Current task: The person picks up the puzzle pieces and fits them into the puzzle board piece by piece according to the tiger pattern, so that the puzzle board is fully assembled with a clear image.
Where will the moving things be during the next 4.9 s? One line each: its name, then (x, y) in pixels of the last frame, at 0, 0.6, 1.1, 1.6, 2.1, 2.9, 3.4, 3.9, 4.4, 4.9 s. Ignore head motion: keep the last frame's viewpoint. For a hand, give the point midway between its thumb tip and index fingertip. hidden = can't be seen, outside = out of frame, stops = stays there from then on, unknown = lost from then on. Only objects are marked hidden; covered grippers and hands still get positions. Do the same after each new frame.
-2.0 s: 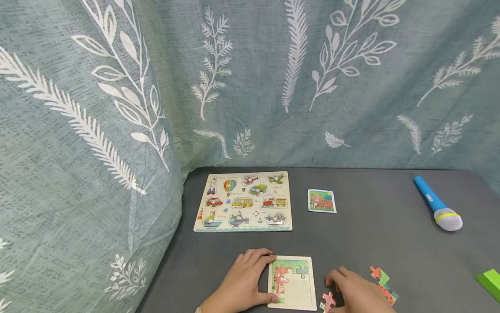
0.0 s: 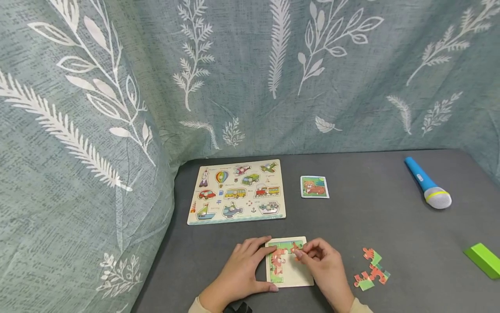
orange and white jigsaw piece: (295, 248) (287, 261) (284, 262) (284, 264) (285, 263) stops
orange and green corner jigsaw piece: (373, 256) (373, 256) (373, 256) (373, 256) (373, 256) (369, 256) (366, 256) (331, 238) (331, 232) (320, 241)
right hand: (287, 248) (276, 257) (271, 262) (271, 259) (270, 267) (324, 240) (349, 255) (310, 234) (311, 228) (303, 237)

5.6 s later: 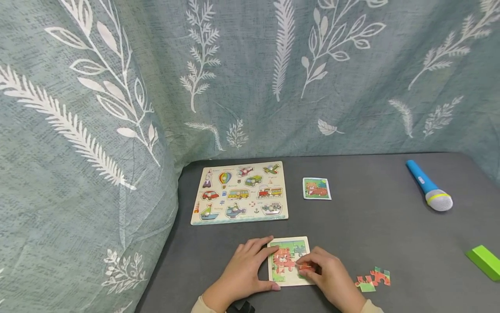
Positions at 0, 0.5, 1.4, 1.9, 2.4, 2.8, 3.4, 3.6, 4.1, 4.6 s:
orange and green edge jigsaw piece: (365, 283) (365, 283) (365, 283) (365, 283) (365, 283) (359, 285) (365, 286) (366, 286) (311, 243) (301, 247)
right hand: (286, 264) (288, 267) (291, 276) (297, 282) (302, 286) (341, 284) (348, 283) (346, 283) (298, 239) (292, 242)

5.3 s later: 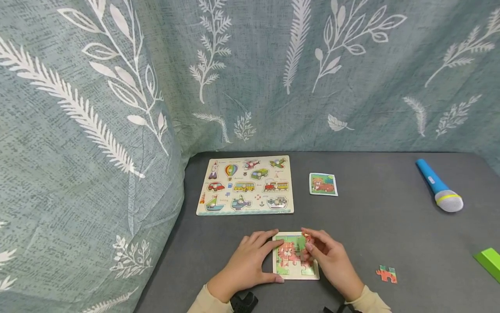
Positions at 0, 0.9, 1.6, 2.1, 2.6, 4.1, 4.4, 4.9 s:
orange and green edge jigsaw piece: (308, 243) (292, 267) (290, 269) (295, 269) stops
orange and teal jigsaw piece: (387, 274) (387, 274) (387, 274) (387, 274) (387, 274) (308, 249) (308, 251) (305, 255)
right hand: (292, 235) (282, 266) (281, 276) (305, 259) (379, 281) (295, 240) (296, 242) (291, 256)

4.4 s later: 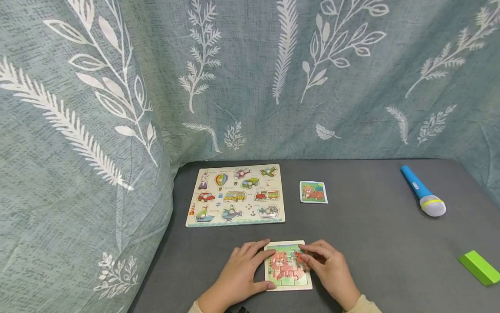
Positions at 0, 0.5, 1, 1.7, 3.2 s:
left hand: (266, 263) (267, 263) (270, 269) stops
right hand: (288, 250) (283, 265) (283, 267) (287, 266) (289, 270)

